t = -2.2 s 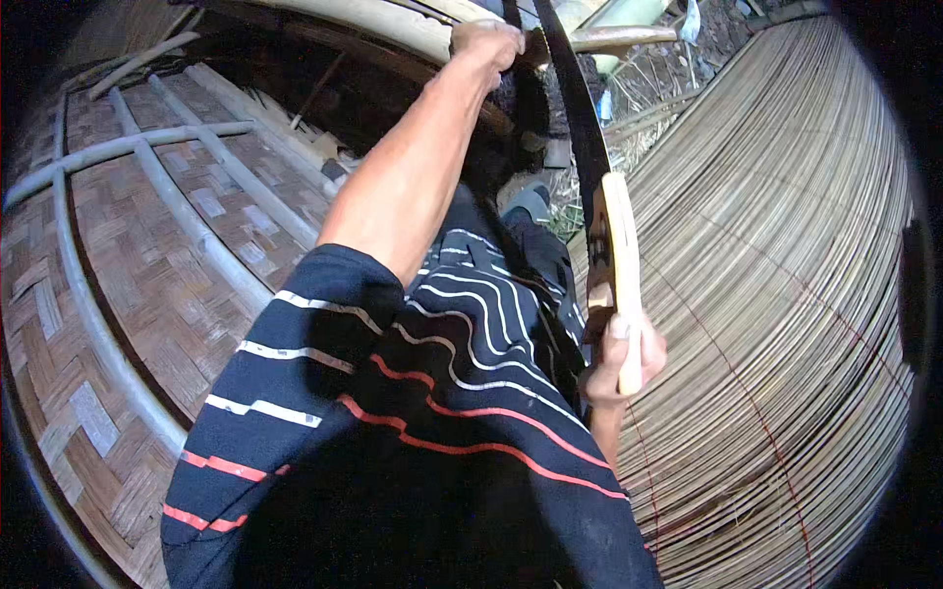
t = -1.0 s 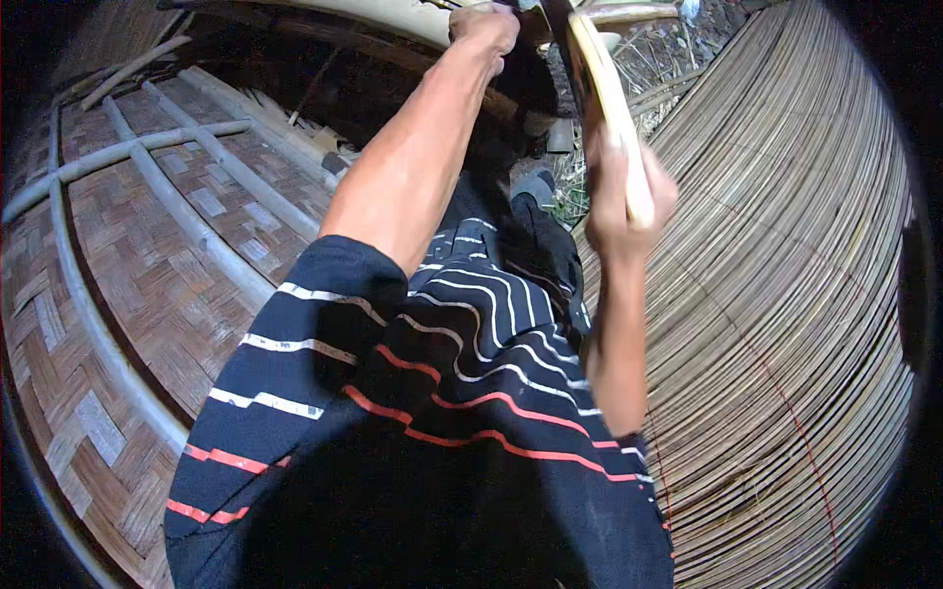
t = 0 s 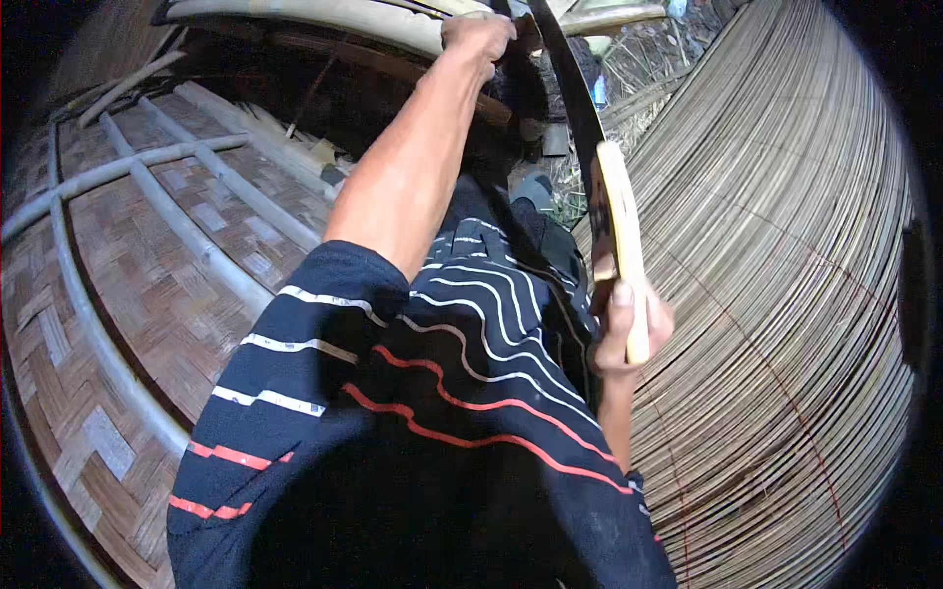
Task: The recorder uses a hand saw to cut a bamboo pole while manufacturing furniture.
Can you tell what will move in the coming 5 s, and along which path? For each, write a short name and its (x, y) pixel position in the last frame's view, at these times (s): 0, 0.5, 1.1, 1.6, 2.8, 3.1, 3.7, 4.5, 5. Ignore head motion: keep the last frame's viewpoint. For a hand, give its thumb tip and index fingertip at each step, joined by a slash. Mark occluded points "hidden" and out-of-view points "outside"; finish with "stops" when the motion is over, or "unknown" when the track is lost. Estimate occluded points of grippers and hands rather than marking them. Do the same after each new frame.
hand saw with wooden handle: (588, 133) (581, 56) (588, 123) (554, 54) (564, 83) (555, 86) (558, 98) (559, 70) (533, 31)
wooden-handled hammer: (607, 18) (626, 17) (602, 5) outside outside outside outside outside outside
left hand: (502, 31)/(495, 32) (507, 32)/(503, 34) (500, 29)/(497, 24) (496, 31)/(499, 24) (512, 25)/(501, 25) (508, 31)/(501, 28) (520, 39)/(515, 32) (526, 47)/(519, 36) (521, 52)/(520, 43)
right hand: (616, 260)/(608, 249) (617, 169)/(603, 177) (611, 249)/(603, 244) (603, 189)/(591, 196) (637, 251)/(619, 259) (642, 275)/(625, 279) (627, 333)/(626, 315) (635, 281)/(624, 266) (607, 221)/(604, 213)

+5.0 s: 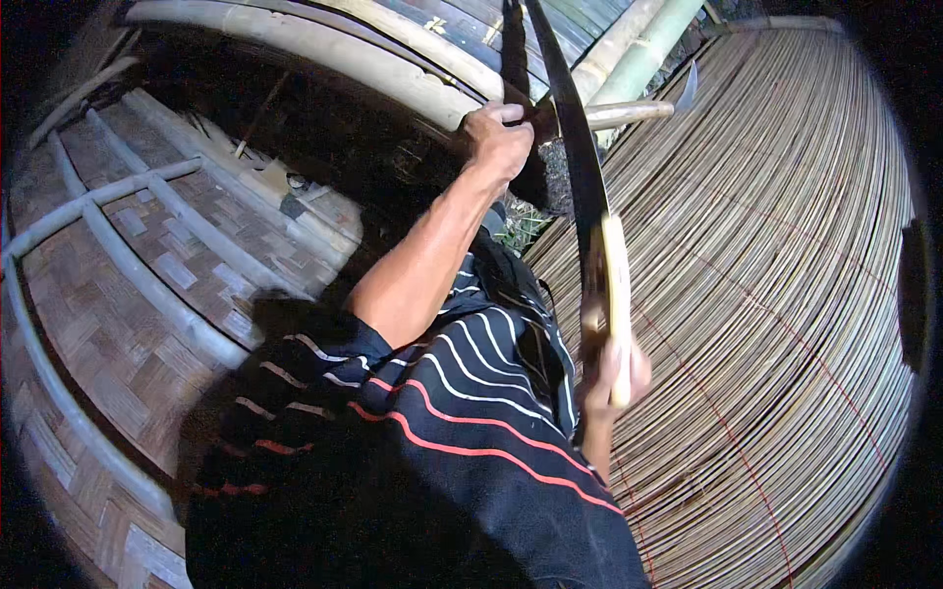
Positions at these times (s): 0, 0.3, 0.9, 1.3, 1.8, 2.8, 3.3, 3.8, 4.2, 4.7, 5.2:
hand saw with wooden handle: (586, 184) (610, 153) outside outside outside outside outside (647, 156) (604, 205) (619, 233) (626, 228)
wooden-handled hammer: (616, 113) (651, 123) (623, 115) (677, 103) (680, 92) (656, 115) (656, 115) (656, 115) (696, 161) (694, 138) (672, 107)
left hand: (524, 126)/(521, 112) (534, 131)/(534, 115) (532, 157)/(531, 130) (536, 151)/(535, 124) (525, 147)/(533, 121) (525, 115)/(517, 108) (522, 137)/(512, 141) (541, 109)/(525, 132) (534, 108)/(530, 120) (527, 103)/(521, 118) (500, 63)/(486, 56)
right hand: (606, 338)/(600, 323) (638, 294)/(616, 296) (643, 43)/(661, 39) (575, 22)/outside (617, 129)/(608, 111) (610, 65)/(601, 29) (578, 17)/outside (658, 327)/(630, 306) (607, 333)/(592, 334) (621, 373)/(606, 370) (619, 385)/(608, 374)

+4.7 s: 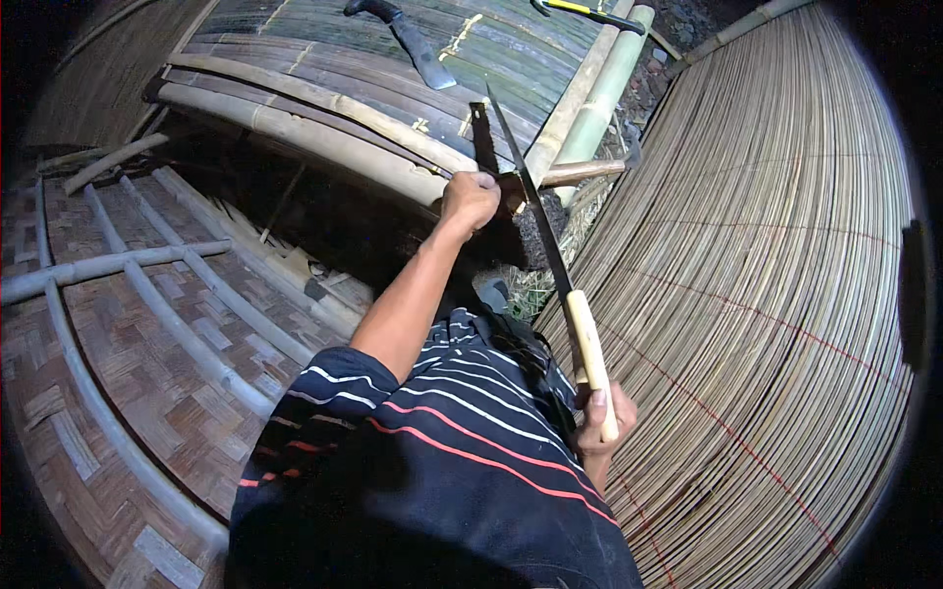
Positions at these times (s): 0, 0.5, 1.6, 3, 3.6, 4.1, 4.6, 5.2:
hand saw with wooden handle: (556, 265) (555, 258) (542, 201) (542, 226) (559, 265) (537, 208) (536, 218) (533, 207)
wooden-handled hammer: (572, 172) (563, 156) (554, 147) (557, 168) (563, 166) (551, 160) (548, 161) (537, 160)
left hand: (494, 181)/(491, 195) (468, 150)/(456, 146) (467, 164)/(458, 150) stops
right hand: (598, 391)/(587, 393) (594, 399)/(587, 395) (580, 329)/(581, 328) (584, 359)/(581, 349) (588, 382)/(585, 367) (578, 331)/(576, 330) (576, 332)/(570, 331) (590, 335)/(583, 344)

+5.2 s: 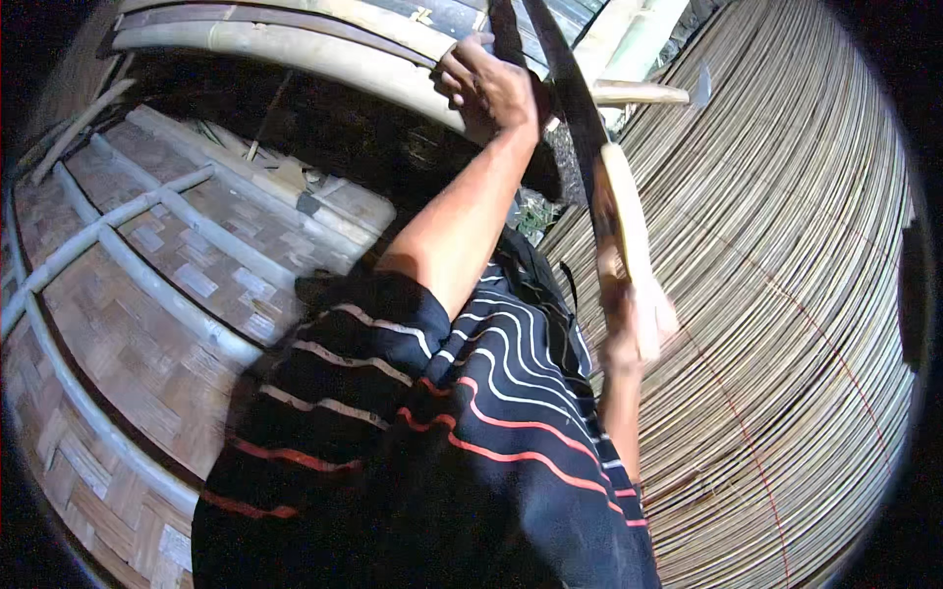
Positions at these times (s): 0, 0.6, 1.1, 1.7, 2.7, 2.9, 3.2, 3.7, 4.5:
hand saw with wooden handle: (591, 144) (612, 260) (611, 259) (618, 245) (620, 167) (648, 155) (627, 148) (593, 169) (632, 170)
wooden-handled hammer: (629, 93) (631, 96) (622, 84) (635, 97) (648, 102) (664, 101) (658, 98) (632, 96) (648, 98)
left hand: (486, 65)/(477, 43) (497, 65)/(484, 42) (492, 56)/(471, 40) (494, 63)/(472, 43) (504, 62)/(487, 46) (535, 92)/(519, 67) (530, 121)/(543, 91) (516, 116)/(524, 82) (532, 112)/(543, 92)
right hand: (632, 309)/(620, 310) (642, 428)/(623, 408) (631, 430)/(618, 416) (632, 406)/(621, 387) (649, 338)/(623, 323) (659, 352)/(644, 313) (653, 337)/(628, 316) (620, 337)/(608, 316) (663, 356)/(640, 332)

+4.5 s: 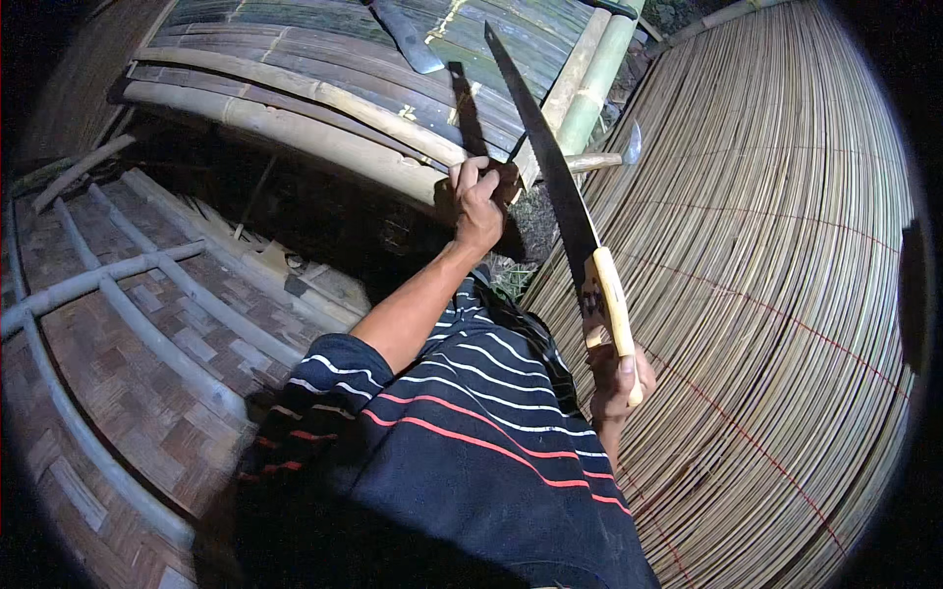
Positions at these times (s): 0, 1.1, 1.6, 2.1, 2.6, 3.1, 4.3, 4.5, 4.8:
hand saw with wooden handle: (575, 221) (578, 211) (555, 224) (557, 254) (585, 308) (646, 248) (715, 105) (707, 103) (704, 103)
wooden-handled hammer: (584, 163) (586, 163) (567, 163) (569, 165) (567, 169) (567, 164) (556, 160) stops
left hand: (493, 189)/(502, 172) (500, 198)/(504, 191) (483, 172)/(462, 154) (485, 187)/(478, 163) (485, 192)/(481, 169) (488, 198)/(485, 184) (509, 221)/(495, 213) (528, 223)/(491, 204) (527, 218)/(489, 212)
right hand: (626, 359)/(604, 349) (634, 338)/(611, 334) (609, 340)/(590, 346) (605, 371)/(593, 382) (630, 449)/(622, 446) (678, 409)/(655, 388) (762, 232)/(735, 223) (757, 219)/(729, 209) (754, 214)/(724, 205)

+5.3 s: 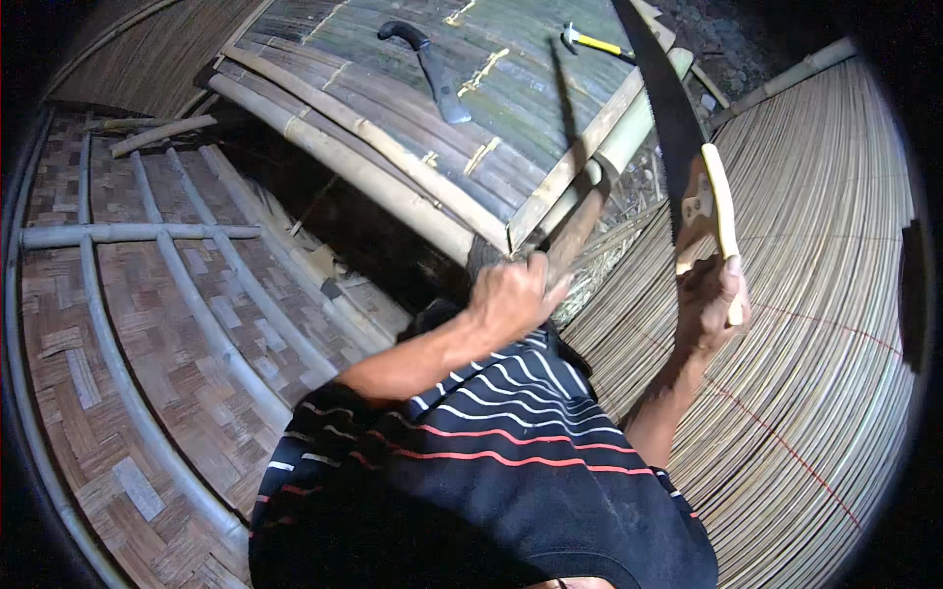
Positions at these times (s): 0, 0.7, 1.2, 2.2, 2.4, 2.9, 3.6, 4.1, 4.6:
hand saw with wooden handle: (684, 150) (696, 128) (612, 70) (558, 84) stops
wooden-handled hammer: (578, 228) (586, 221) (318, 173) (466, 127) (479, 129) stops
bamboo strip with mitered end: (585, 147) (585, 147) (585, 147) (608, 118) (605, 113) (600, 108) (579, 108) (561, 144) (561, 144)
long pale bamboo strip: (368, 133) (368, 133) (368, 133) (368, 133) (365, 129) (369, 122) (363, 120) (356, 116) (384, 140)
left hand: (564, 277)/(533, 269) (568, 295)/(538, 273) (365, 207)/(351, 220) (483, 188)/(456, 147) (491, 239)/(503, 195) (497, 241)/(507, 219) (465, 218)/(471, 187) (431, 225)/(440, 157) (388, 187)/(402, 133)
right hand: (739, 266)/(711, 270) (742, 243)/(716, 249) (628, 107)/(635, 107) (540, 225)/(530, 208) (539, 223)/(530, 206) (543, 224)/(532, 205) (525, 235)/(520, 213) (475, 255)/(488, 217) (458, 242)/(484, 209)

